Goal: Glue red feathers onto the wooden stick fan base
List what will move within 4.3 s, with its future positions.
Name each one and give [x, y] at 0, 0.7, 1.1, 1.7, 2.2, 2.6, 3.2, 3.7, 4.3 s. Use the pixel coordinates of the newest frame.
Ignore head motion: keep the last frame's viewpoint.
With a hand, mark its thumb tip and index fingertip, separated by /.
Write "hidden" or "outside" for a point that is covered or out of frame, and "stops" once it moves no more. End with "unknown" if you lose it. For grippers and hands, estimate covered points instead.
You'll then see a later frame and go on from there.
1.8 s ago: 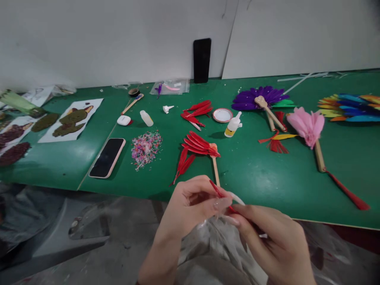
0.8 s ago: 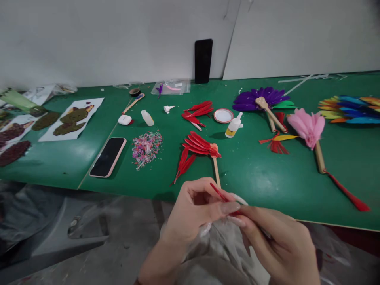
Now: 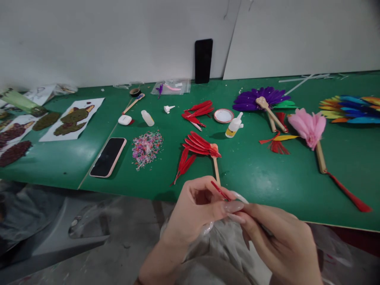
single red feather: [238, 211] [240, 202] [236, 200] [233, 203] [230, 201] [225, 197] [232, 200] [236, 200] [236, 199]
left hand: [241, 206]/[230, 203] [227, 182]/[225, 193] [224, 185]/[225, 196] [216, 185]/[221, 199] [154, 153]/[157, 172] [156, 156]/[152, 142] [211, 189]/[212, 192] [215, 189]/[215, 193] [213, 188]/[216, 192]
right hand: [237, 211]/[229, 216] [237, 212]/[226, 197] [239, 209]/[225, 189] [233, 210]/[220, 202] [231, 203]/[216, 208] [226, 200]/[213, 206] [231, 195]/[227, 215] [234, 198]/[230, 215] [235, 197]/[230, 211]

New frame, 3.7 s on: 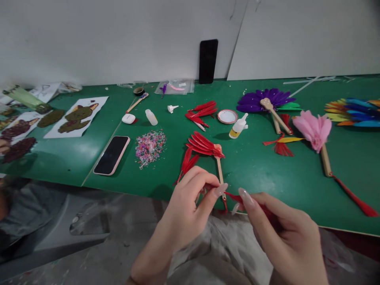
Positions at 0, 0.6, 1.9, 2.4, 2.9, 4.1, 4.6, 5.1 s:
single red feather: [242, 200] [242, 199] [255, 205] [254, 206] [244, 211] [224, 244] [229, 248] [227, 245]
left hand: [221, 188]/[221, 193] [219, 188]/[222, 192] [226, 197]/[237, 193] [228, 197]/[235, 197] [207, 172]/[218, 179] [244, 196]/[236, 211] [254, 200]/[243, 217] [257, 196]/[241, 214]
right hand: [241, 198]/[236, 215] [241, 198]/[236, 211] [257, 204]/[248, 214] [257, 205]/[248, 216] [245, 211]/[240, 223] [221, 230]/[220, 245] [231, 241]/[227, 242] [226, 232]/[222, 248]

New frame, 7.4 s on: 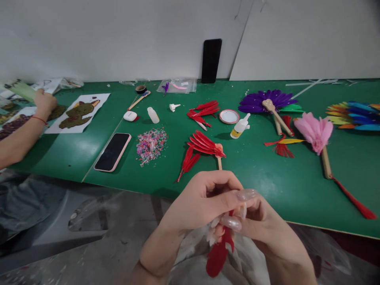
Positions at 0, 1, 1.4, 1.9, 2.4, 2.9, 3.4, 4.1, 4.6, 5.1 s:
single red feather: [226, 234] [225, 233] [225, 231] [226, 230] [227, 231] [242, 214] [262, 193] [256, 188] [243, 183] [243, 184]
left hand: [257, 199]/[241, 206] [260, 199]/[240, 206] [260, 196]/[238, 204] [257, 193]/[237, 202] [253, 183]/[239, 199] [266, 178]/[251, 189] [266, 158]/[262, 169] [248, 165]/[249, 148] [234, 172]/[231, 161] [234, 171]/[234, 171]
right hand: [227, 227]/[220, 231] [226, 233]/[218, 231] [226, 230]/[213, 227] [230, 235]/[215, 218] [227, 230]/[221, 222] [242, 196]/[228, 205] [258, 181]/[248, 189] [248, 183]/[239, 179] [237, 185]/[230, 174] [240, 186]/[230, 172]

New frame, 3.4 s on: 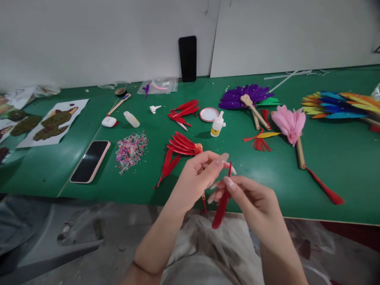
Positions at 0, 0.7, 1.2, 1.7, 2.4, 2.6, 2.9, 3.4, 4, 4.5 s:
single red feather: [226, 196] [222, 190] [211, 186] [211, 187] [214, 189] [213, 191] [211, 190] [210, 194] [212, 192] [208, 192]
left hand: [227, 160]/[227, 170] [215, 168]/[215, 150] [202, 175]/[198, 165] [202, 175]/[201, 175] [200, 168]/[206, 179] [195, 167]/[204, 179] [200, 173]/[201, 177] [193, 169]/[201, 182] [197, 172]/[201, 173] [192, 168]/[200, 177]
right hand: [223, 183]/[215, 193] [217, 185]/[209, 182] [209, 187]/[200, 177] [211, 189]/[199, 175] [213, 193]/[203, 180] [211, 194]/[201, 181] [211, 193]/[200, 180] [210, 195]/[198, 184] [213, 192]/[207, 186] [210, 193]/[203, 187]

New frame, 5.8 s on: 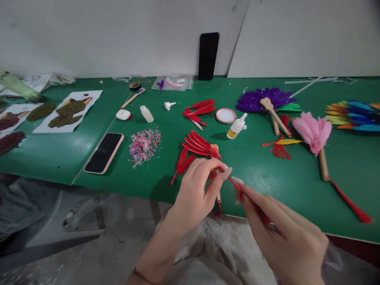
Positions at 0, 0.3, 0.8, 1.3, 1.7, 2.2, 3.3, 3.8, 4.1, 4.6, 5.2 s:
single red feather: [245, 194] [242, 194] [243, 197] [246, 197] [238, 197] [231, 205] [233, 229] [230, 226] [232, 223] [229, 213] [230, 221]
left hand: [224, 173]/[227, 171] [220, 174]/[225, 175] [225, 178]/[226, 175] [227, 178]/[228, 177] [224, 176]/[223, 176] [223, 177]/[215, 190] [223, 189]/[209, 201] [213, 181]/[213, 198] [221, 183]/[214, 195] [201, 168]/[202, 179] [218, 180]/[211, 191]
right hand: [246, 197]/[237, 185] [243, 196]/[233, 184] [244, 197]/[233, 187] [246, 197]/[237, 190] [239, 197]/[231, 190] [227, 203]/[219, 204] [222, 218]/[219, 233] [221, 209]/[217, 225] [222, 207]/[216, 224] [221, 209]/[217, 210] [220, 208]/[214, 215]

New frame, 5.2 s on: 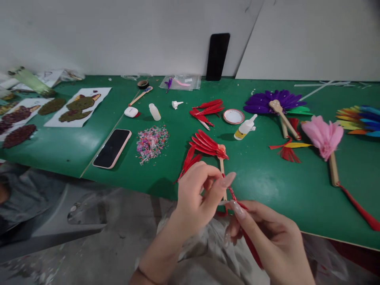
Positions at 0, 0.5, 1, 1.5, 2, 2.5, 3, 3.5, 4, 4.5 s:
single red feather: [242, 219] [239, 209] [240, 208] [240, 204] [232, 206] [231, 208] [231, 206] [234, 208] [238, 212] [239, 211]
left hand: [230, 178]/[222, 189] [232, 180]/[224, 195] [229, 182]/[228, 199] [228, 198]/[220, 214] [185, 155]/[187, 170] [158, 142]/[158, 145] [160, 141]/[157, 137] [228, 181]/[237, 186] [239, 198]/[234, 205] [239, 197]/[238, 204]
right hand: [232, 205]/[224, 212] [232, 204]/[225, 199] [234, 207]/[223, 201] [235, 204]/[225, 200] [224, 197]/[215, 197] [222, 193]/[213, 196] [223, 193]/[214, 201] [226, 201]/[224, 213] [231, 210]/[229, 225] [232, 212]/[230, 225]

